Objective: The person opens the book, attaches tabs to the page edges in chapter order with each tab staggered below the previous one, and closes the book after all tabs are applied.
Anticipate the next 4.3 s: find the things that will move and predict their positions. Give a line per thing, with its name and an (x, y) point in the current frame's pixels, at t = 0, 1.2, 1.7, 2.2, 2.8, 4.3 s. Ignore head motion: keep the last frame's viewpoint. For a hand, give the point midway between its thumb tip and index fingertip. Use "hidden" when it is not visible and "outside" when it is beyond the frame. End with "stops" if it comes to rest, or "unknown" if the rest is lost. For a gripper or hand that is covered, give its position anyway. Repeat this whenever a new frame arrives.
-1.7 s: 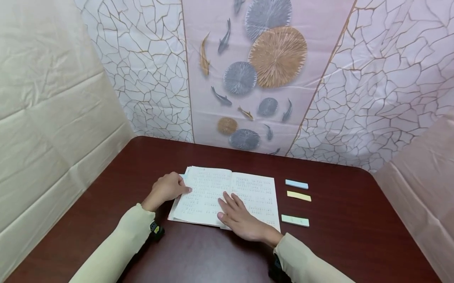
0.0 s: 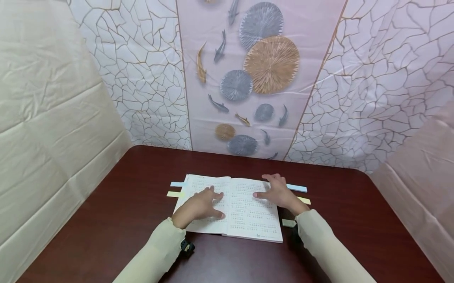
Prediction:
left hand: (228, 204) (228, 204) (228, 204) (234, 207) (212, 177) (219, 206)
right hand: (262, 184) (276, 173) unknown

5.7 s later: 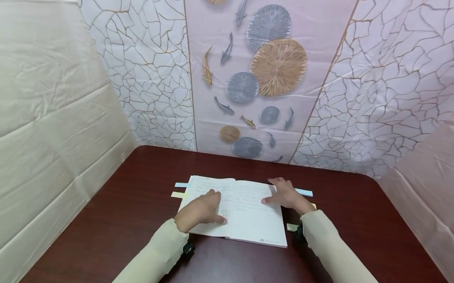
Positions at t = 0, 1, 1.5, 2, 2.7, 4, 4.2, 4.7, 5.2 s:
left hand: (227, 210) (226, 211) (227, 211) (235, 211) (229, 181) (199, 199) (202, 194) (227, 207) (231, 208)
right hand: (268, 188) (279, 175) unknown

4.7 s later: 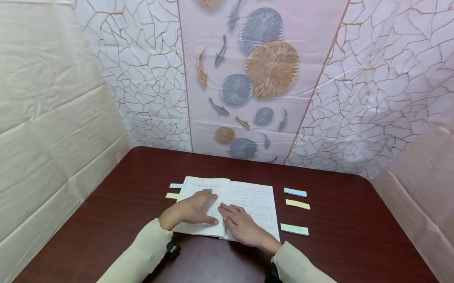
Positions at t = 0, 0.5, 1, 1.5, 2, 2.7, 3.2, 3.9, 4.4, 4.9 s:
left hand: (221, 207) (225, 208) (225, 210) (226, 209) (226, 209) (226, 210) (226, 211) (228, 186) (212, 184) (194, 196)
right hand: (226, 210) (226, 210) (233, 206) (258, 194) (260, 192) (271, 177) (264, 191) (236, 201) (228, 207) (225, 213)

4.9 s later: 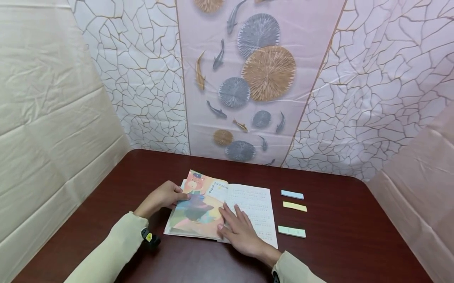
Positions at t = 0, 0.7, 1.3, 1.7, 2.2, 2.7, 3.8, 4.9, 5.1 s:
left hand: (192, 198) (202, 198) (220, 210) (220, 213) (215, 219) (219, 216) (219, 212) (190, 198) (190, 202)
right hand: (223, 215) (223, 215) (223, 215) (226, 212) (259, 192) (259, 194) unknown

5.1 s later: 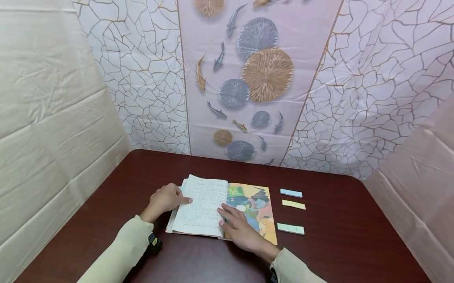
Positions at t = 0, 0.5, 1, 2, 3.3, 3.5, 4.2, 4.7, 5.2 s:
green sticky tab pad: (291, 229) (291, 229) (291, 229) (291, 228) (244, 223) (244, 223) (245, 223) (244, 222) (241, 220)
left hand: (191, 201) (213, 202) (222, 214) (222, 216) (230, 216) (237, 218) (238, 221) stops
right hand: (223, 213) (223, 212) (223, 216) (290, 234) (244, 226) (244, 225) (254, 226) (250, 223) (243, 222)

